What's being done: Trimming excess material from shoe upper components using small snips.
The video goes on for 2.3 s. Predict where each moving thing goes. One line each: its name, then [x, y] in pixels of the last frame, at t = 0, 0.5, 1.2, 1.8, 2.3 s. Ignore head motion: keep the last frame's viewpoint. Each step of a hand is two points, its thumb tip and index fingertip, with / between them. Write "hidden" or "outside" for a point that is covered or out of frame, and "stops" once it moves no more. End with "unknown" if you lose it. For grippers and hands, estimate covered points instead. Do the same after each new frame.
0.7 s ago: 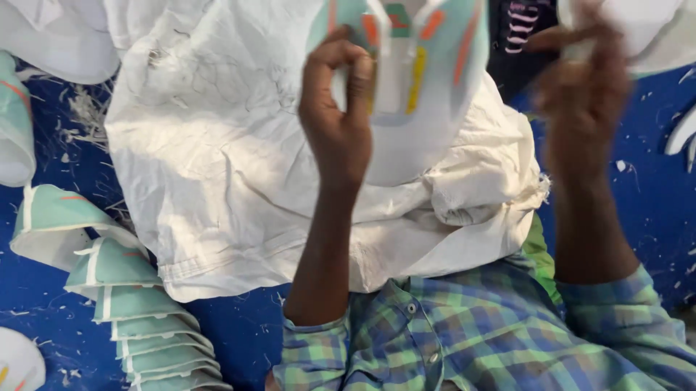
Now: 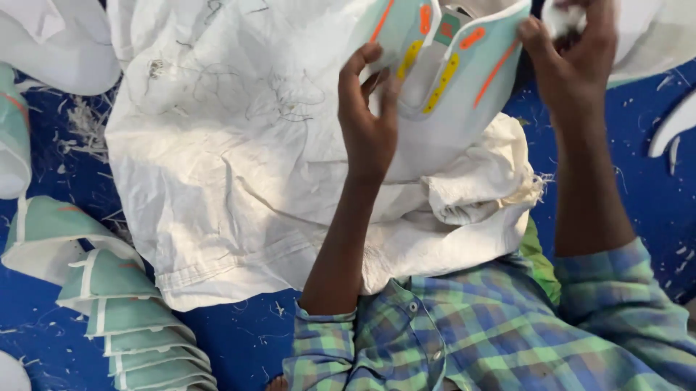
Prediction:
mint and white shoe upper: [440, 71] [376, 50] [413, 100] [430, 100] [438, 90]
small metal thread snips: hidden [517, 41] [511, 82] [508, 107] [461, 120]
left hand: [398, 81]/[375, 56] [392, 128]/[356, 77] [350, 146]/[347, 124] [447, 126]/[430, 93] [433, 98]/[425, 100]
right hand: [519, 31]/[543, 18] [469, 60]/[469, 41] [535, 167]/[521, 135] [505, 98]/[495, 69] [452, 133]/[461, 105]

